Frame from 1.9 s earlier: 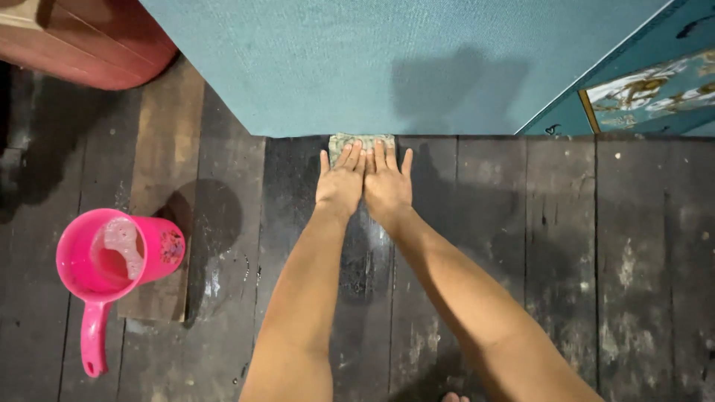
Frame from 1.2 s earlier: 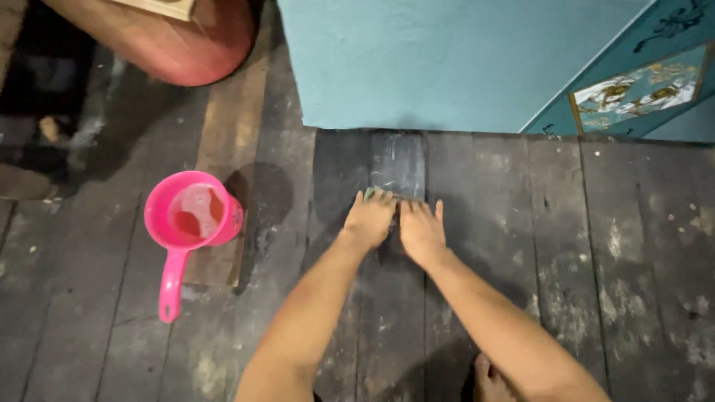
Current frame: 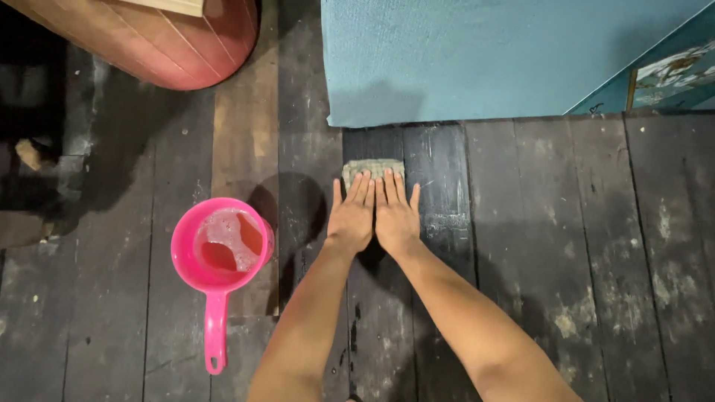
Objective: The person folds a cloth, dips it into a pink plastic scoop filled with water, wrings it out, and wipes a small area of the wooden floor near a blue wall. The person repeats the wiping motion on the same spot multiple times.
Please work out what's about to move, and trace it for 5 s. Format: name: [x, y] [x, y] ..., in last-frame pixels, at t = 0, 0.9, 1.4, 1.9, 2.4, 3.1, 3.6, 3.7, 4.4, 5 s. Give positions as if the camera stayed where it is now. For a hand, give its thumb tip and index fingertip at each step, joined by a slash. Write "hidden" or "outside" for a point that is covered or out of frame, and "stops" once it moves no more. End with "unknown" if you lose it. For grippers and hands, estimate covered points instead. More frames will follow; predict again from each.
folded gray-green cloth: [373, 175] [376, 205] [375, 247] [371, 162] [368, 140] [376, 256] [373, 195] [372, 174] [373, 178] [376, 236]
left hand: [367, 215]/[373, 181] [366, 244]/[377, 213] [367, 288]/[377, 254] [364, 197]/[370, 167] [361, 180]/[368, 148] [370, 307]/[378, 268] [368, 228]/[374, 202] [366, 209]/[372, 182] [366, 211]/[373, 189] [305, 239]/[268, 195]
right hand: [384, 209]/[379, 179] [386, 248]/[380, 216] [386, 285]/[380, 253] [381, 193]/[375, 166] [383, 174]/[373, 148] [376, 302]/[381, 264] [384, 232]/[377, 203] [385, 209]/[377, 182] [383, 215]/[376, 189] [375, 275]/[381, 237]

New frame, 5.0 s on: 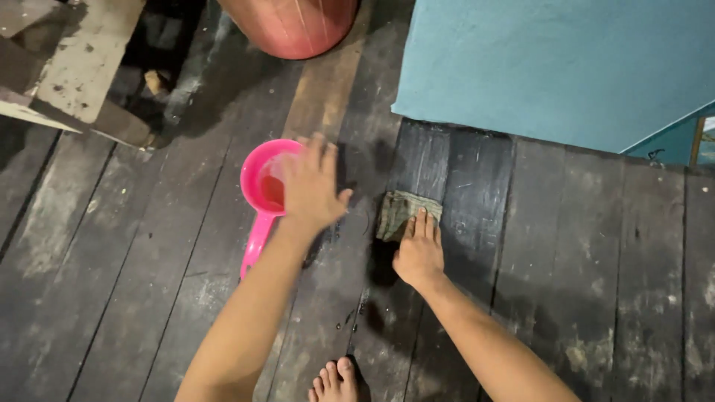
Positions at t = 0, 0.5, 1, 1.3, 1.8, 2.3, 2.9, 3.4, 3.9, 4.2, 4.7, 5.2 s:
folded gray-green cloth: [409, 218] [409, 216] [409, 217] [408, 219] [408, 217] [408, 219] [412, 199] [427, 136] [418, 181] [405, 230] [413, 195] [420, 163]
pink plastic scoop: [276, 179] [284, 180] [317, 177] [349, 162] [358, 144] stops
left hand: [349, 192]/[331, 144] [325, 199]/[280, 137] [356, 200]/[319, 129] [384, 187]/[360, 116] [399, 161]/[372, 103] [403, 185]/[394, 136] [401, 226]/[412, 203] [418, 157]/[425, 139] [408, 209]/[416, 187] [392, 262]/[404, 240] [401, 224]/[411, 199] [406, 192]/[417, 169]
right hand: [399, 252]/[413, 220] [397, 245]/[412, 219] [399, 250]/[412, 218] [403, 248]/[413, 216] [403, 248]/[412, 217] [406, 252]/[415, 218] [418, 228]/[417, 204] [436, 167]/[433, 138] [425, 221]/[420, 190] [408, 269]/[408, 240] [420, 232]/[417, 200] [428, 203]/[423, 170]

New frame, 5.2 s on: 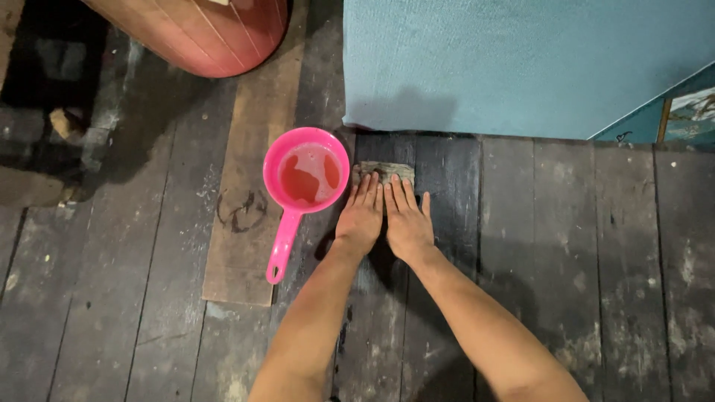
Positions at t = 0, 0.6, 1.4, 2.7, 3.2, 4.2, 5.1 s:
folded gray-green cloth: [383, 179] [376, 264] [383, 180] [382, 209] [387, 148] [377, 250] [386, 157]
left hand: [372, 212]/[381, 185] [363, 299]/[375, 272] [372, 210]/[381, 184] [374, 237]/[380, 212] [379, 175]/[384, 153] [369, 284]/[377, 258] [377, 185]/[382, 163]
right hand: [397, 222]/[387, 187] [388, 314]/[381, 278] [396, 218]/[387, 183] [398, 251]/[389, 213] [398, 181]/[396, 149] [379, 296]/[382, 262] [401, 194]/[392, 160]

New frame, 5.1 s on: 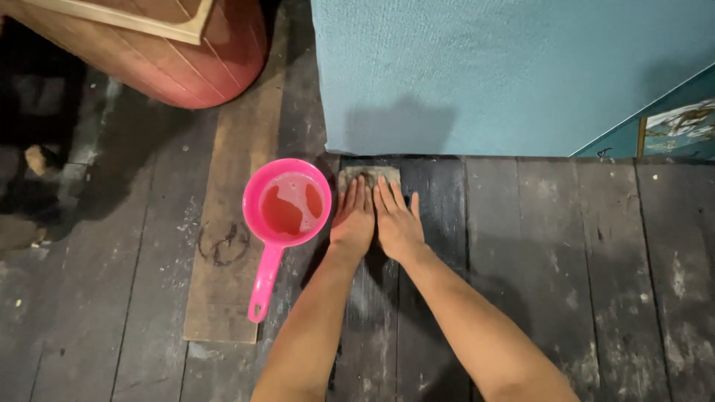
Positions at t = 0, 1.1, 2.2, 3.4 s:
folded gray-green cloth: [370, 183] [366, 284] [374, 169] [373, 260]
left hand: [363, 211]/[367, 189] [359, 324]/[366, 292] [369, 197]/[373, 172] [353, 296]/[372, 266]
right hand: [387, 221]/[376, 187] [376, 326]/[369, 294] [387, 199]/[379, 172] [395, 297]/[378, 262]

